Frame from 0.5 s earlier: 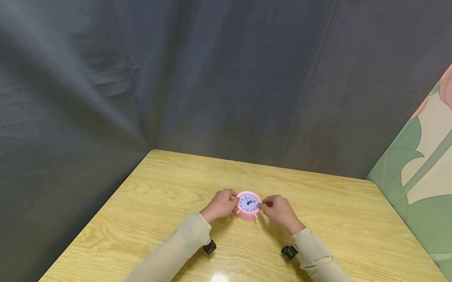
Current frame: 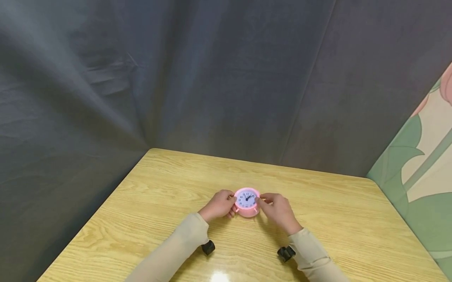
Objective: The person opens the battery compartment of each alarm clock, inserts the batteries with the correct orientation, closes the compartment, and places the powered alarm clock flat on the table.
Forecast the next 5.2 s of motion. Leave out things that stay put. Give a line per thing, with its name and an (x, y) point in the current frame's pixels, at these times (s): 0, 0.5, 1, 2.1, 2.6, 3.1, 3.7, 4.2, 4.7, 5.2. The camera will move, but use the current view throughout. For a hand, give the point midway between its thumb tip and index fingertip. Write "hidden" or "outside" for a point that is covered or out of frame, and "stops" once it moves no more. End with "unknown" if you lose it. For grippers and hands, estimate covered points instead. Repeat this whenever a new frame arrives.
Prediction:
pink alarm clock: (246, 201) (246, 200) (249, 198) (239, 197) (237, 194) (234, 197) (235, 203) stops
left hand: (242, 199) (241, 195) (252, 196) (240, 190) (246, 190) (232, 189) (234, 198) (232, 201) stops
right hand: (263, 199) (260, 196) (255, 195) (246, 205) (245, 204) (244, 208) (243, 210) stops

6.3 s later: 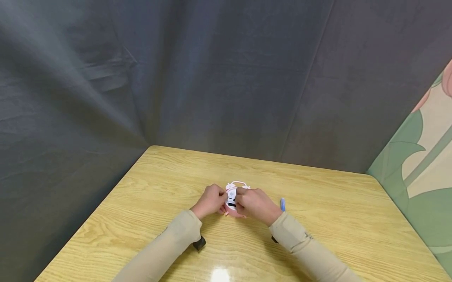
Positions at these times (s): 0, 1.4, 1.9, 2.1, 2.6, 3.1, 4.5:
blue battery: (283, 205) (283, 205) (283, 205) (283, 205) (283, 205) (283, 205) (269, 187)
white battery cover: (234, 201) (236, 201) (249, 188) (254, 187) (256, 197) (263, 201) (263, 201)
right hand: (246, 205) (242, 203) (257, 189) (264, 190) (265, 200) (279, 192) (272, 188)

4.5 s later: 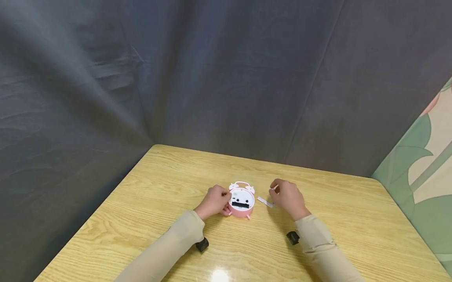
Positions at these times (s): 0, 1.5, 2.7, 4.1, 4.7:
blue battery: (274, 189) hidden hidden (237, 204) (241, 205)
right hand: (277, 190) (241, 206) (244, 199) (250, 196) (262, 193)

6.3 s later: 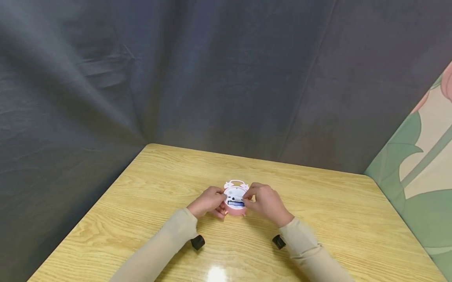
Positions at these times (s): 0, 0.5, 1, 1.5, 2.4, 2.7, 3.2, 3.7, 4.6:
right hand: (249, 201) (242, 205) (242, 205) (241, 206) (243, 204) (243, 204) (242, 204) (244, 200) (247, 201)

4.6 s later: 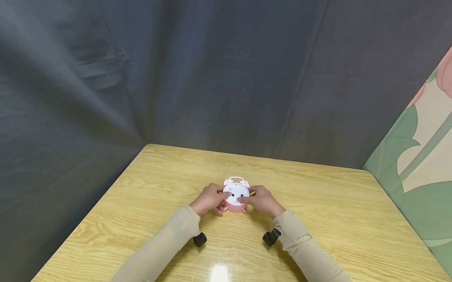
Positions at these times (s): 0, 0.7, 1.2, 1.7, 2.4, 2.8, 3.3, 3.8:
left hand: (234, 198) (232, 192) (239, 185) (243, 192) (241, 191) (239, 192) (237, 188) (236, 187)

